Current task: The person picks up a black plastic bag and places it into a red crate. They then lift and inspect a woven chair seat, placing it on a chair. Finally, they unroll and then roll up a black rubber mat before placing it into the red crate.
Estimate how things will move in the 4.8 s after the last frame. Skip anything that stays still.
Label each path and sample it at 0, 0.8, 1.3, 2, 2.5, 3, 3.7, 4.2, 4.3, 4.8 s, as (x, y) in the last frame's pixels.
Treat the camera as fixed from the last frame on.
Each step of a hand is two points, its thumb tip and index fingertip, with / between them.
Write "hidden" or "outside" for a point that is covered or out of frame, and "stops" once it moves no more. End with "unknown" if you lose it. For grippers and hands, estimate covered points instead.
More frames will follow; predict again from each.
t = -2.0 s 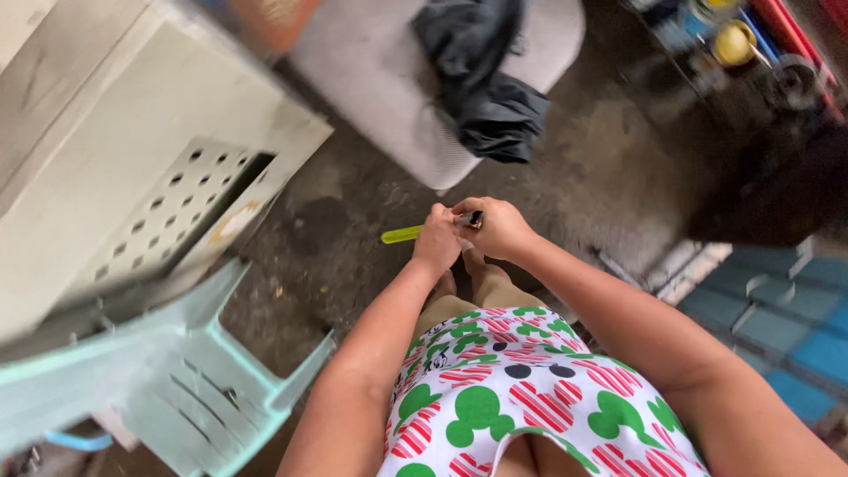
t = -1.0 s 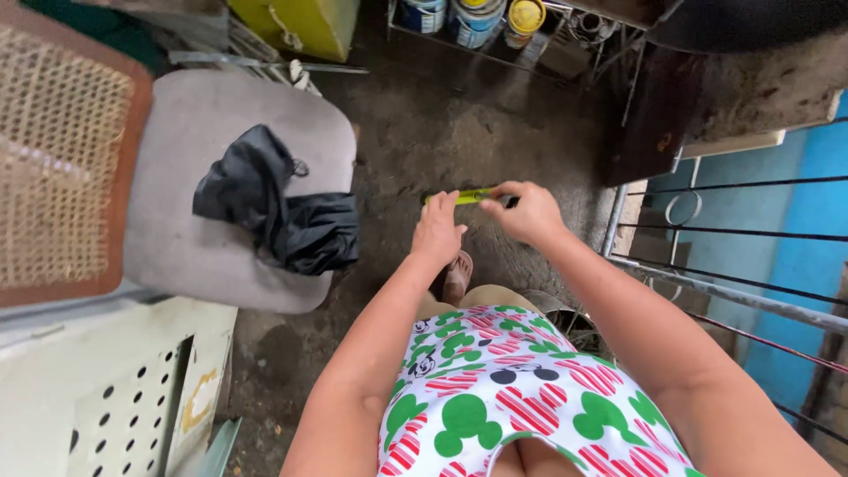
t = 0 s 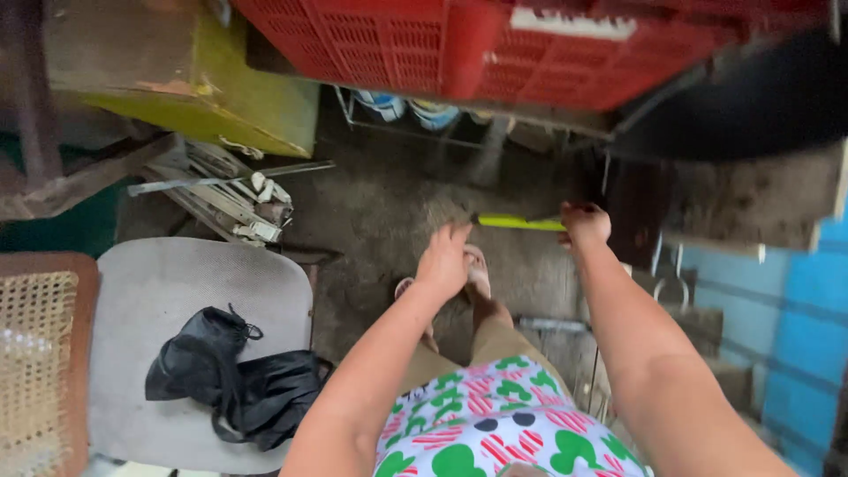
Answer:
long-handled squeegee with yellow-green head: (519, 223) (528, 194) stops
black plastic bag: (236, 378) (236, 378) (236, 378) (226, 343) (210, 351) (289, 333) (212, 287) (304, 405) (269, 421) (161, 427)
left hand: (470, 260)/(467, 225) (457, 231)/(439, 200) (280, 349)/(240, 349) (239, 357)/(211, 352) (194, 391)/(192, 395) (278, 422)/(275, 427) (246, 431)/(231, 438) (239, 452)/(228, 469) (217, 458)/outside (121, 458)/(84, 465)
right hand: (563, 203)/(570, 205) (525, 148)/(525, 148) (366, 213)/(367, 204) (175, 333)/(179, 308) (159, 353)/(153, 338) (265, 333)/(242, 332) (142, 280)/(77, 241) (291, 414)/(296, 415) (249, 421)/(256, 429) (55, 417)/(90, 386)

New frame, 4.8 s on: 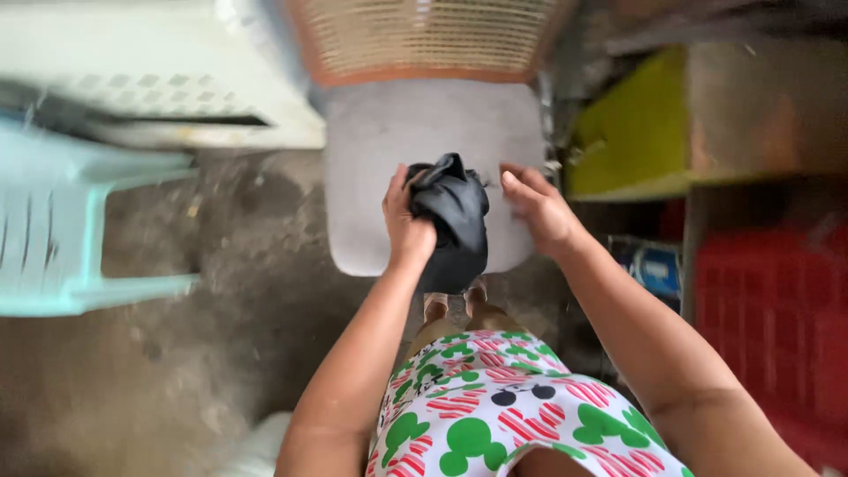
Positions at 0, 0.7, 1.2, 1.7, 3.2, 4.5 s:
black plastic bag: (450, 219) (571, 204) (613, 220) outside outside outside
left hand: (426, 192)/(422, 166) (511, 192)/(538, 189) (601, 195)/(603, 174) (770, 251)/(774, 233) (811, 239)/(812, 227) outside
right hand: (508, 175)/(499, 168) (594, 217)/(609, 194) (607, 249)/(640, 215) outside outside outside

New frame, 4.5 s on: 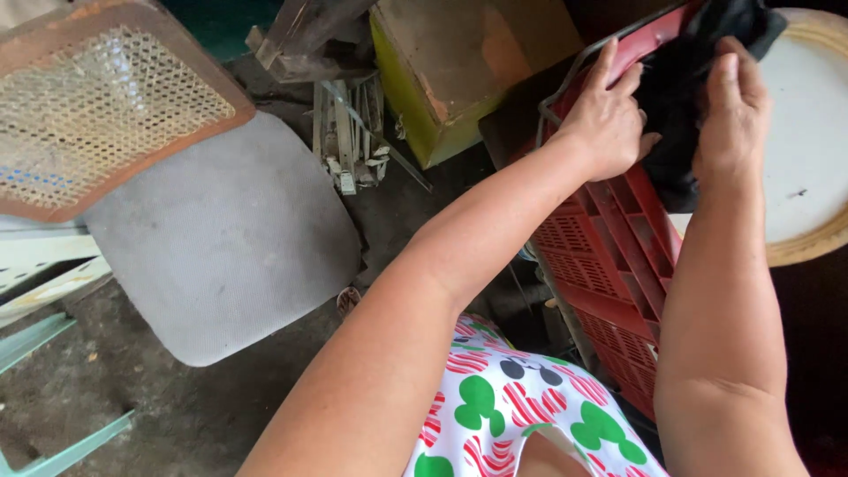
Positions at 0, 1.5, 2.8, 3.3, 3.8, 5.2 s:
chair with woven cane back and gray seat: (192, 199) (192, 199) (192, 199) (177, 187) (180, 197) (171, 229)
left hand: (656, 141)/(617, 123) (293, 262)/(275, 241) (152, 241)/(125, 253) outside outside outside
right hand: (724, 62)/(717, 45) (280, 187)/(272, 158) (81, 58)/(18, 18) outside outside (186, 21)/(187, 44)

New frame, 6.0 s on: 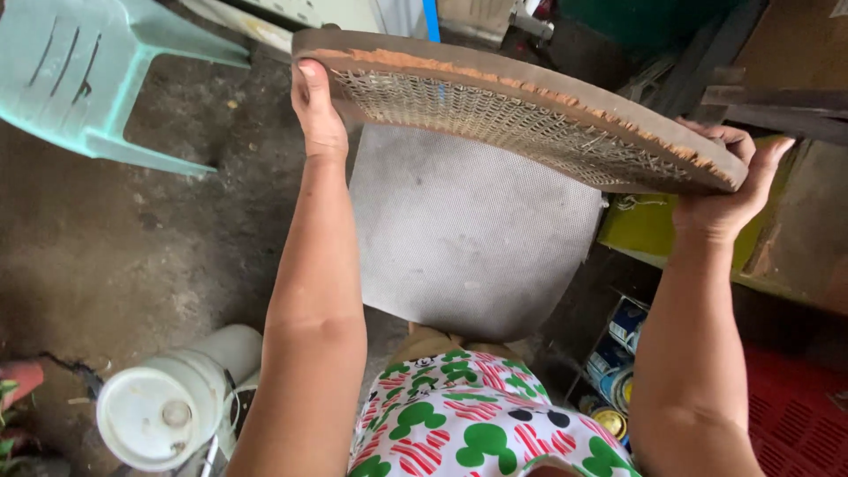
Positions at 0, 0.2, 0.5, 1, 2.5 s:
chair with woven cane back and gray seat: (480, 179) (476, 204) (473, 220) (465, 244) (498, 122)
left hand: (307, 73)/(313, 45) (296, 117)/(302, 82) (271, 157)/(284, 110) (259, 206)/(284, 144) outside
right hand: (793, 156)/(719, 141) (774, 206)/(703, 195) (757, 241)/(685, 228) (740, 273)/(661, 262) (775, 25)/(732, 31)

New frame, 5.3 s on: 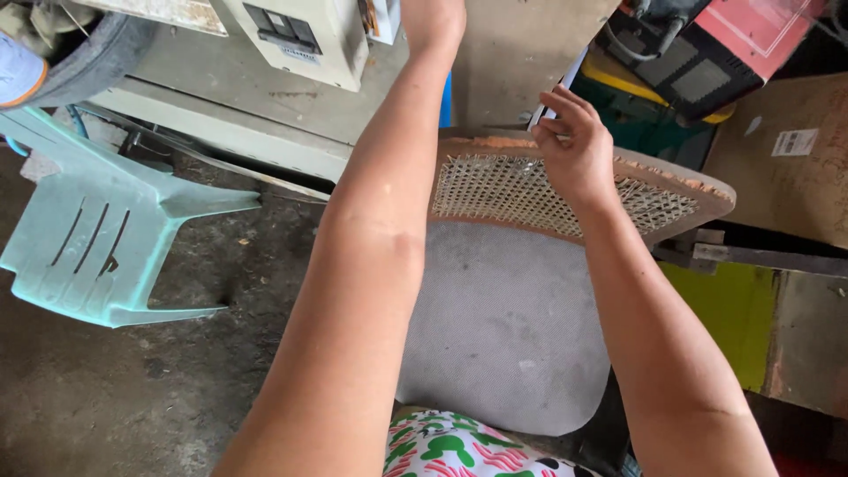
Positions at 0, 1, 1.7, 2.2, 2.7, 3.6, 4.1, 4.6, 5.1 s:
chair with woven cane back and gray seat: (514, 278) (514, 278) (516, 273) (517, 308) (518, 397) (512, 466) outside outside outside
blue pole: (447, 99) hidden (465, 197) stops
right hand: (539, 127)/(545, 91) (577, 150)/(589, 122) (748, 205)/(756, 206) (767, 253)/(764, 237) (802, 378)/(742, 350) (803, 472)/(735, 453) outside/(735, 476) outside/(723, 473) (703, 397)/(664, 393)

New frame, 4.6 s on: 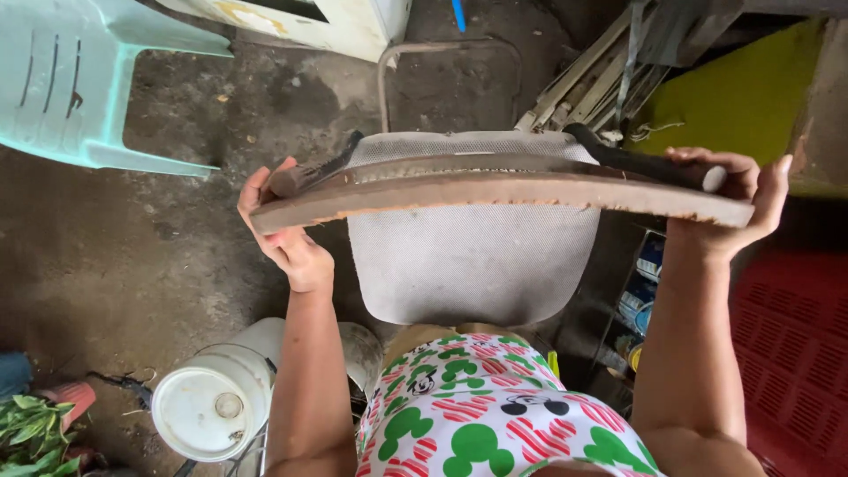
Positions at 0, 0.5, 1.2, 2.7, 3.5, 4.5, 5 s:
chair with woven cane back and gray seat: (474, 219) (420, 218) (304, 212) (160, 179) (224, 110) (199, 93) hidden
left hand: (268, 237)/(265, 170) (203, 238)/(190, 194) (50, 210)/(43, 151) outside outside outside unknown
right hand: (785, 170)/(711, 171) (703, 118)/(658, 127) (629, 82)/(580, 110) (349, 29)/(358, 71) outside outside (308, 62)/(325, 23)

